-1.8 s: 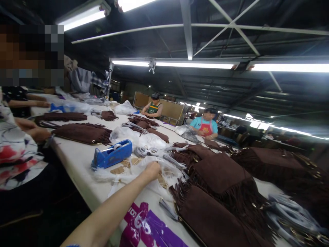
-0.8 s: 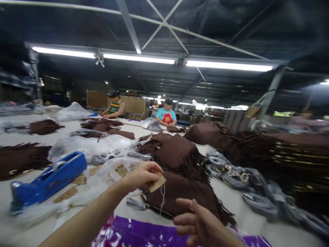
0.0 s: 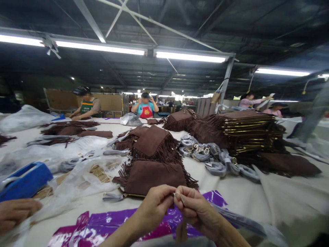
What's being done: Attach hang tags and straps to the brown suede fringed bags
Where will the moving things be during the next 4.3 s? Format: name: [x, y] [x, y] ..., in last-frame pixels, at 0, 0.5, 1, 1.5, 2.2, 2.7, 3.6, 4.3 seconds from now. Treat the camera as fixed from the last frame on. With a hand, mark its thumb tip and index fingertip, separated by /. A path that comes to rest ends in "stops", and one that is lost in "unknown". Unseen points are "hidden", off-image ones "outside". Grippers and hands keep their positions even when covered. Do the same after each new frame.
brown paper hang tag with string: [181, 231] hidden hidden hidden hidden outside outside [220, 246]
brown suede fringed bag: [154, 178] [154, 178] [152, 178] [156, 182] [153, 188] [154, 188] [154, 189] [151, 189]
left hand: [173, 197]/[178, 198] [186, 242]/outside [189, 193]/[189, 198] [196, 206]/[202, 206] [184, 228]/[185, 226] [180, 227]/[186, 227] [183, 213]/[189, 218] [182, 193]/[185, 198]
right hand: [178, 195]/[180, 202] [208, 243]/[195, 227] [215, 208]/[216, 224] [207, 210]/[205, 217] outside/[179, 246] [199, 237]/outside [193, 230]/[199, 245] [189, 204]/[191, 214]

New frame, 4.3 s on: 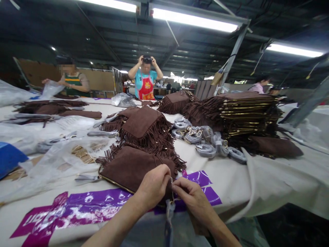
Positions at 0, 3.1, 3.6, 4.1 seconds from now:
brown suede fringed bag: [138, 169] [150, 162] stops
left hand: [166, 176]/[169, 180] [35, 188]/[50, 181] [8, 215]/[23, 198] [7, 210]/[25, 195]

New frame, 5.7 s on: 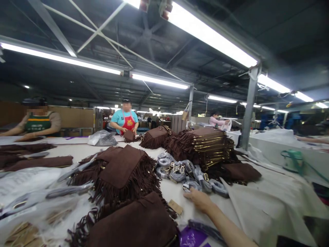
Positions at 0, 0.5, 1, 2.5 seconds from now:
brown suede fringed bag: [134, 225] [134, 225] [134, 225] [129, 231]
coiled gray-wrapped strap with gold clasps: [192, 187] outside outside hidden
right hand: [189, 194]/[187, 199] outside outside outside

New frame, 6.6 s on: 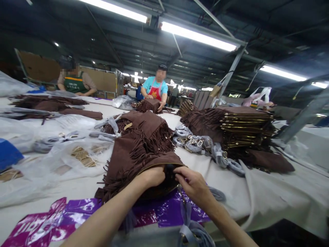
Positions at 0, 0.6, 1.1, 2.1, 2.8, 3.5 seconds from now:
coiled gray-wrapped strap with gold clasps: [194, 235] [186, 213] [187, 210] [188, 215] [184, 215] [182, 213]
left hand: [165, 173]/[172, 171] [177, 174]/[175, 174] [178, 176]/[174, 178] [180, 175]/[179, 173] [179, 175]/[172, 176] [177, 176]/[172, 180]
right hand: [176, 174]/[172, 174] [176, 153]/[173, 154] [183, 165]/[178, 165] [185, 174]/[183, 178] [179, 177]/[178, 183] [178, 178]/[177, 185]

